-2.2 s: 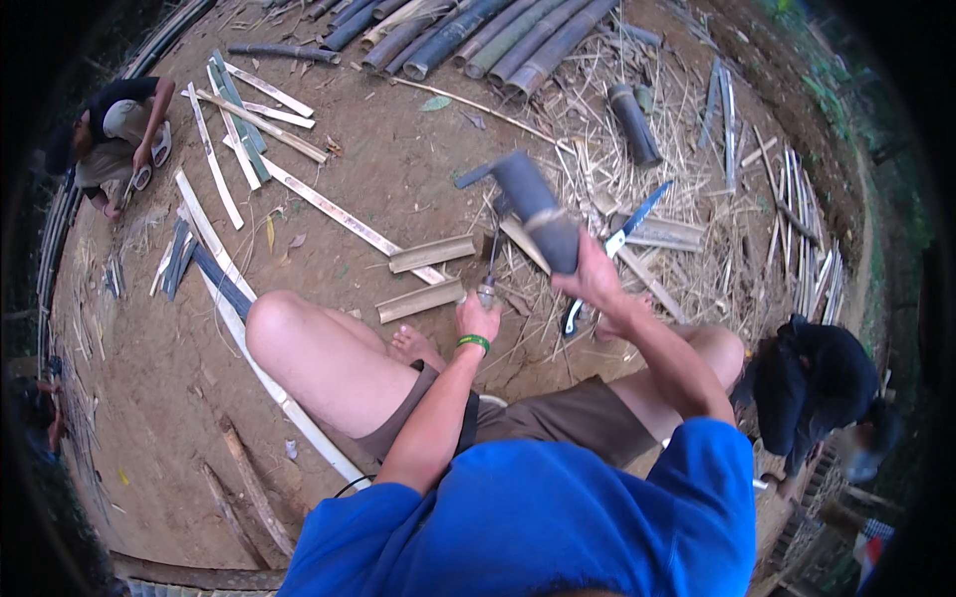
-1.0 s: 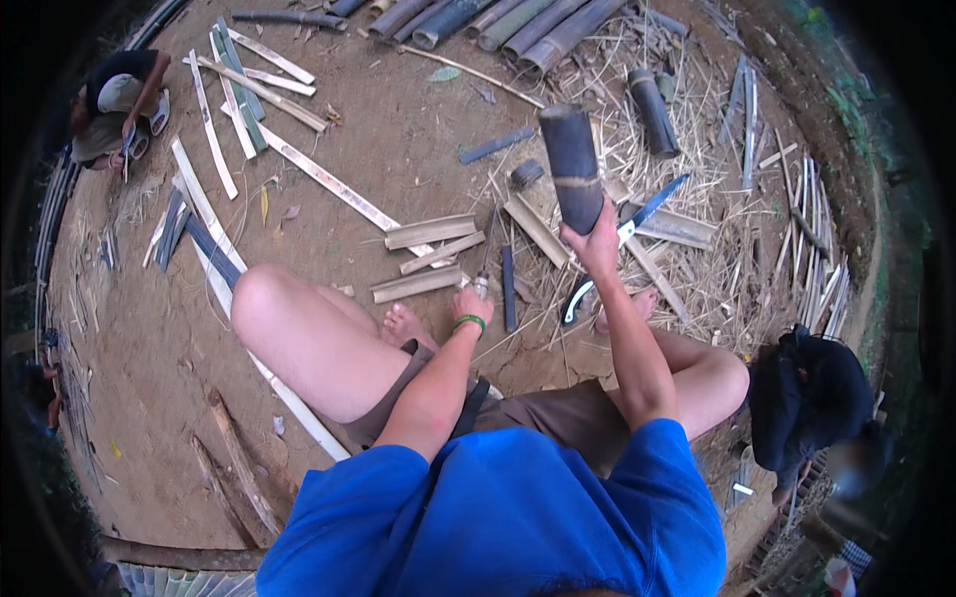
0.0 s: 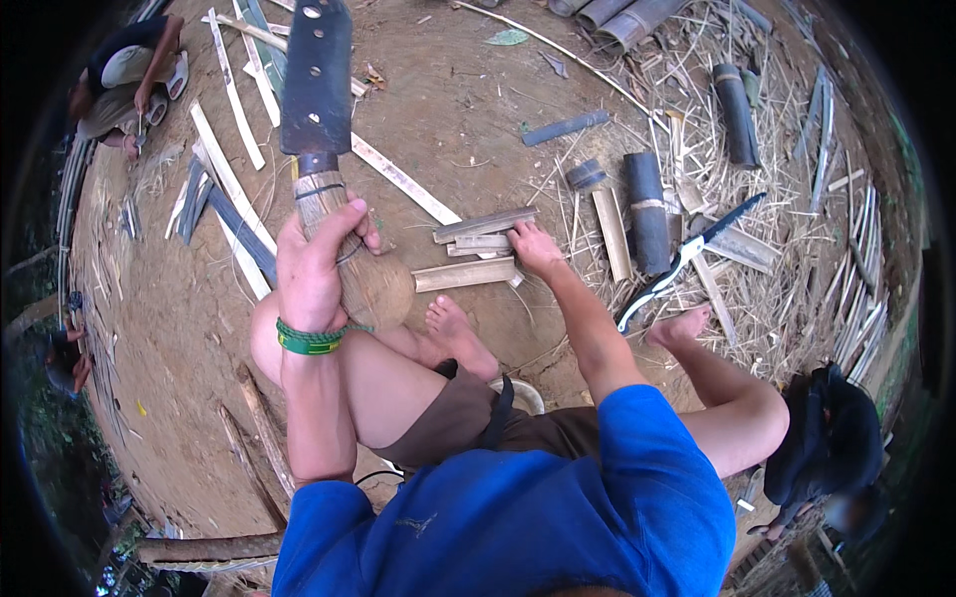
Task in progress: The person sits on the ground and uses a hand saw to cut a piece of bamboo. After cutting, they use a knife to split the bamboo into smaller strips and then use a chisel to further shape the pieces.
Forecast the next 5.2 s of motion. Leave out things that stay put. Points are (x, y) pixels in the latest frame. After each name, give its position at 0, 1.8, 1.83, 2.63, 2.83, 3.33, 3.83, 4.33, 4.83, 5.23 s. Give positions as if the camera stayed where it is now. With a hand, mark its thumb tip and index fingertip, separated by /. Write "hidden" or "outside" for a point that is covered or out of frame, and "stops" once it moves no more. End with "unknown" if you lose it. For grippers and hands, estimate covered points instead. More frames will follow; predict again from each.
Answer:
wooden-handled knife: (318, 119) (558, 183) (564, 194) (573, 248) stops
half-round bamboo piece: (484, 224) (576, 237) (576, 237) (573, 247) (573, 246) (575, 245) (574, 245) (575, 248) stops
left hand: (358, 200)/(358, 196) (550, 277)/(537, 274) (555, 283)/(542, 280) (566, 317)/(552, 308) stops
right hand: (518, 245)/(510, 233) (565, 228)/(567, 217) (564, 227)/(565, 216) (562, 234)/(561, 224) (562, 234)/(560, 222) (561, 232)/(560, 224) (561, 233)/(559, 224) (563, 232)/(559, 223) (563, 239)/(565, 220) (628, 245)/(672, 228)

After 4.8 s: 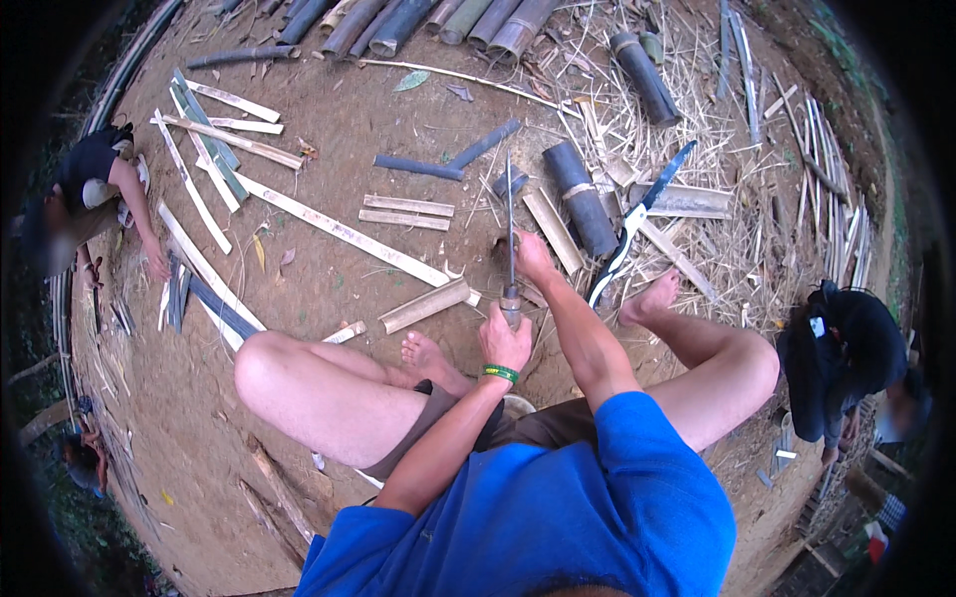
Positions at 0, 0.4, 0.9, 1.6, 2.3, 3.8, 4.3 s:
wooden-handled knife: (509, 246) (509, 246) (513, 249) (508, 249) (481, 257) (472, 233) (494, 238)
thick dark bamboo tube: (580, 199) (576, 191) (631, 125) (579, 153) (591, 159) (572, 210) (572, 210)
half-round bamboo piece: (505, 248) (498, 252) (498, 252) (498, 252) (498, 252) (484, 241) (497, 239)
left hand: (523, 314)/(508, 310) (523, 316)/(505, 311) (525, 315)/(507, 311) (523, 310)/(503, 303) (496, 304)/(480, 303) (498, 300)/(483, 299) (512, 303)/(497, 300)
right hand: (508, 247)/(505, 229) (575, 235)/(614, 206) (584, 227)/(615, 154) (584, 225)/(624, 174) (582, 217)/(624, 178) (489, 227)/(487, 218) (495, 226)/(490, 220)

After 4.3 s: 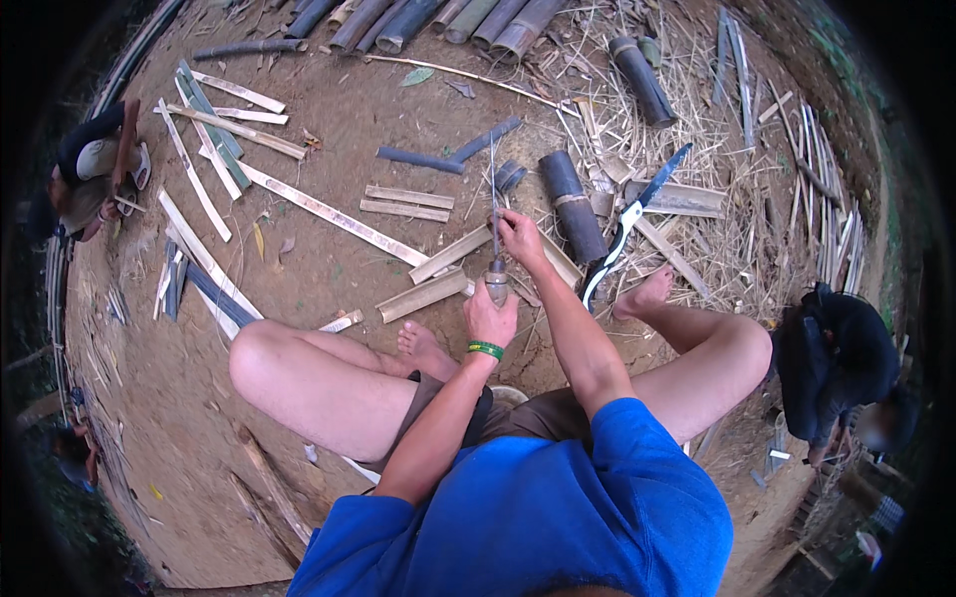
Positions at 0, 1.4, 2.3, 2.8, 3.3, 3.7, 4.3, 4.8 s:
thick dark bamboo tube: (571, 206) (571, 206) (581, 166) (583, 51) (537, 183) (567, 137) (554, 153) (554, 153)
half-round bamboo piece: (497, 228) (498, 227) (503, 230) (503, 230) (503, 230) (503, 230) (503, 230) (493, 201)
left hand: (511, 292)/(496, 289) (507, 292)/(491, 285) (516, 290)/(500, 286) (502, 287)/(487, 282) (506, 283)/(490, 278) (509, 280)/(493, 275) (518, 293)/(509, 280) (502, 200)/(487, 184)
right hand: (495, 219)/(490, 214) (493, 220)/(489, 210) (572, 209)/(602, 191) (562, 166)/(626, 93) (568, 247)/(583, 196) (566, 207)/(601, 161) (497, 262)/(511, 281) (493, 266)/(513, 267)

